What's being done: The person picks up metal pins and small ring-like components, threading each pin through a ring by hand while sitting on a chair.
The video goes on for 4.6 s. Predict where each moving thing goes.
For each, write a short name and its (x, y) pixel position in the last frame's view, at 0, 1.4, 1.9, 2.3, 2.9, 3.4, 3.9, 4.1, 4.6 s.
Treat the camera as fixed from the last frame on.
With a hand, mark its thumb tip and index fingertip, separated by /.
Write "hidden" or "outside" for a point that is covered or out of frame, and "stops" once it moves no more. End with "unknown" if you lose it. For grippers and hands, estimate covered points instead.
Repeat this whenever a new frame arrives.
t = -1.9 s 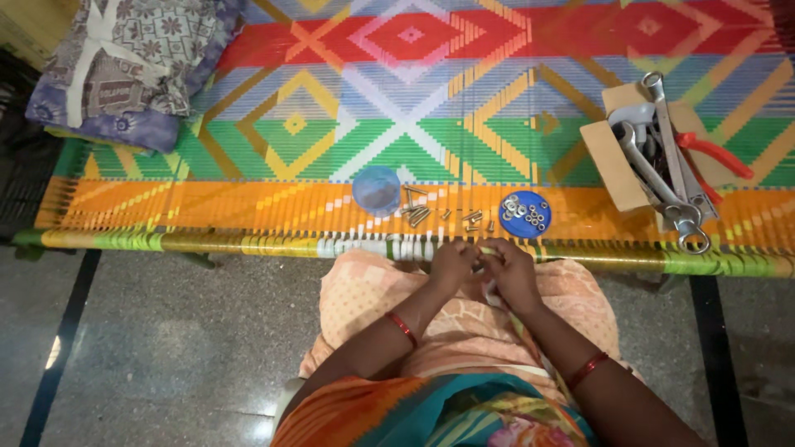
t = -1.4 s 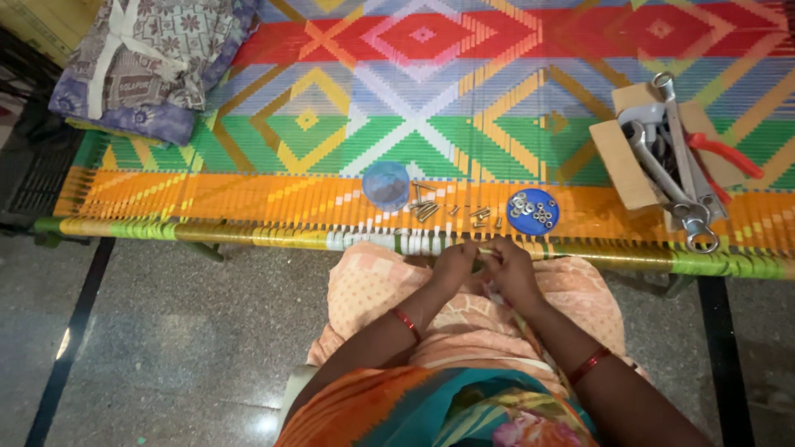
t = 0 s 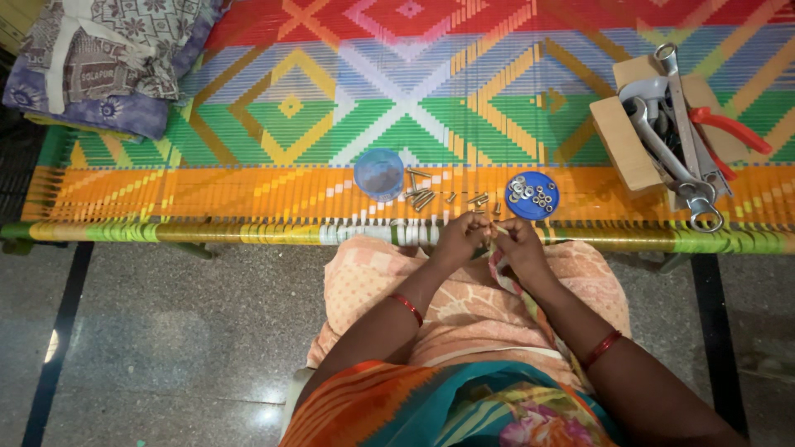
small metal screw: (487, 225) (421, 199) hidden hidden hidden hidden hidden hidden hidden
long metal screw: (478, 197) (478, 197) (478, 197) (478, 197) (486, 201) (492, 213) (488, 224) (489, 230) (497, 226)
left hand: (487, 227)/(486, 225) (432, 200)/(436, 204) (419, 202)/(417, 201) (441, 203)/(437, 186) (481, 207)/(488, 201) (487, 204)/(485, 205) (484, 224)/(481, 223) (484, 237)/(492, 227) (491, 237)/(494, 228)
right hand: (494, 234)/(496, 232) (492, 234)/(496, 233) (491, 239)/(497, 237) (492, 235)/(496, 235) (495, 233)/(499, 233) (513, 219)/(513, 216) (494, 229)/(490, 231) (500, 227)/(495, 238) (503, 228)/(497, 236)

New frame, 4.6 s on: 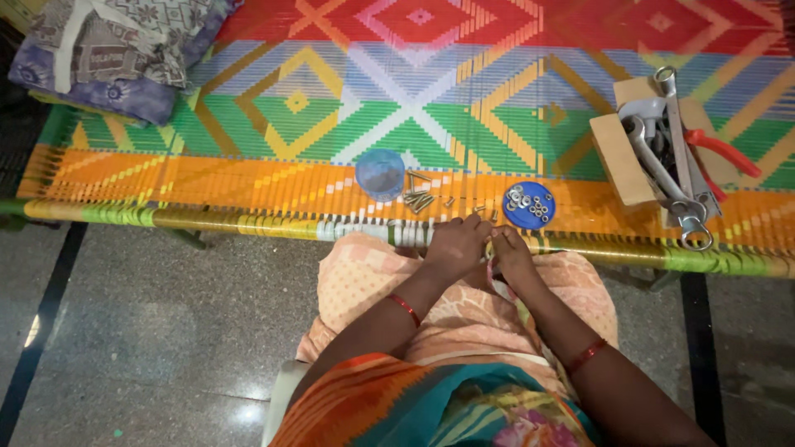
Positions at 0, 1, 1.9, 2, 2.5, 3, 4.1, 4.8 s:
left hand: (483, 241)/(486, 232) (489, 224)/(483, 226) (486, 228)/(484, 226) (485, 223)/(481, 232) (477, 226)/(489, 219) (484, 223)/(480, 233) (477, 217)/(471, 221) (467, 210)/(464, 224)

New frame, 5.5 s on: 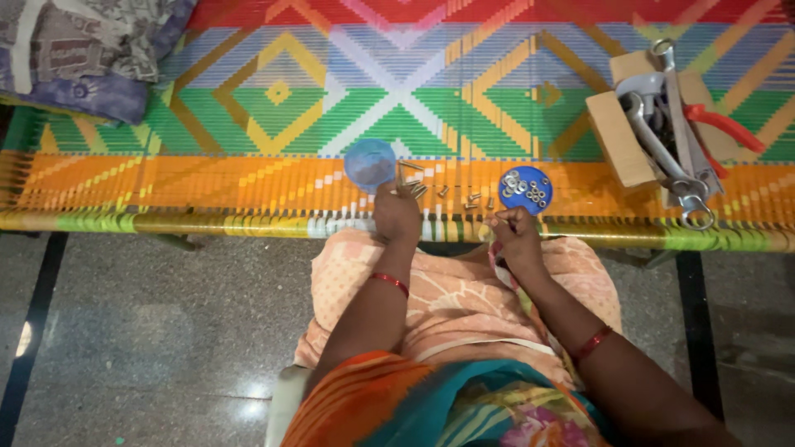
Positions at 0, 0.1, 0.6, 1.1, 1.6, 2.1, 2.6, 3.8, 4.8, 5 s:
short metal screw: (442, 191) (442, 191) (441, 191) (472, 211) (479, 219) (481, 223) (473, 219) (476, 215) (436, 185) (437, 184)
left hand: (403, 187)/(395, 187) (407, 185)/(401, 183) (440, 199)/(440, 195) (466, 210)/(468, 203) (476, 221)/(473, 217) (474, 222)/(474, 221) (461, 207)/(459, 228) (467, 208)/(466, 209) (433, 195)/(436, 188) (436, 197)/(439, 191)
right hand: (492, 217)/(497, 218) (495, 216)/(500, 219) (507, 214)/(514, 214) (502, 214)/(506, 202) (486, 227)/(486, 224) (483, 222)/(482, 227) (477, 225)/(481, 227) (484, 222)/(486, 225) stops

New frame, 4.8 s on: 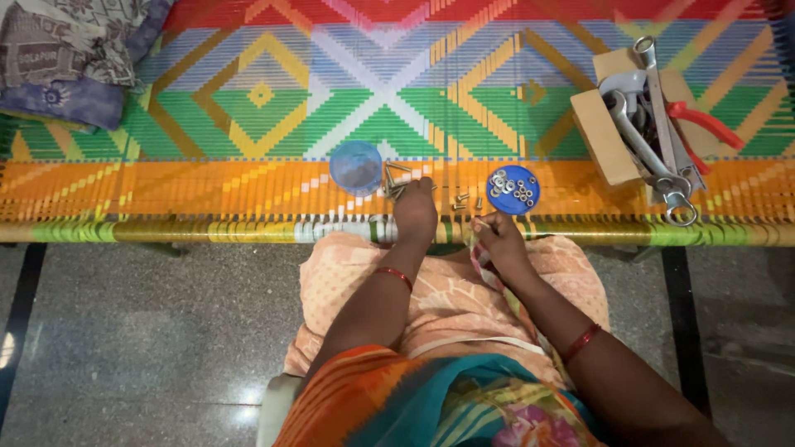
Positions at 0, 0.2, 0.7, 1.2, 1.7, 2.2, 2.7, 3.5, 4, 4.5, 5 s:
short metal screw: (458, 207) (458, 207) (457, 200) (460, 197) (480, 204) (475, 217) (464, 222) stops
left hand: (425, 195)/(428, 187) (428, 196)/(431, 191) (462, 205)/(455, 187) (460, 199)/(458, 192) (477, 208)/(473, 202) (467, 220)/(470, 214) (459, 228)/(451, 226) (459, 227)/(456, 222) (465, 222)/(464, 216) (455, 216)/(456, 225) (455, 223)/(461, 216)
right hand: (476, 224)/(479, 227) (477, 225)/(479, 226) (482, 222)/(484, 223) (482, 221)/(484, 224) (499, 211)/(492, 207) (476, 220)/(476, 218) (460, 221)/(461, 222) (466, 220)/(469, 222) (468, 219)/(472, 219) (463, 229)/(469, 225) (477, 220)/(480, 222)

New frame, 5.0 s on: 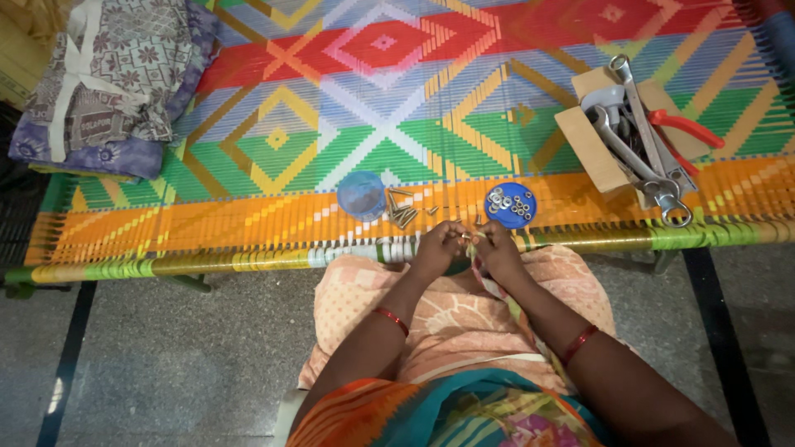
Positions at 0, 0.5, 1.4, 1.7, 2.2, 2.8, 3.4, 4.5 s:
short metal screw: (466, 235) (444, 226) (436, 212) stops
short metal screw: (457, 220) (457, 220) (457, 220) (453, 223) (453, 225) (470, 230) (478, 231) (479, 232)
left hand: (456, 239)/(461, 233) (443, 221)/(439, 230) (441, 219)/(444, 209) (450, 236)/(453, 225) (447, 228)/(449, 220) (469, 232)/(467, 235) (472, 242)/(473, 232) (471, 233)/(475, 229)

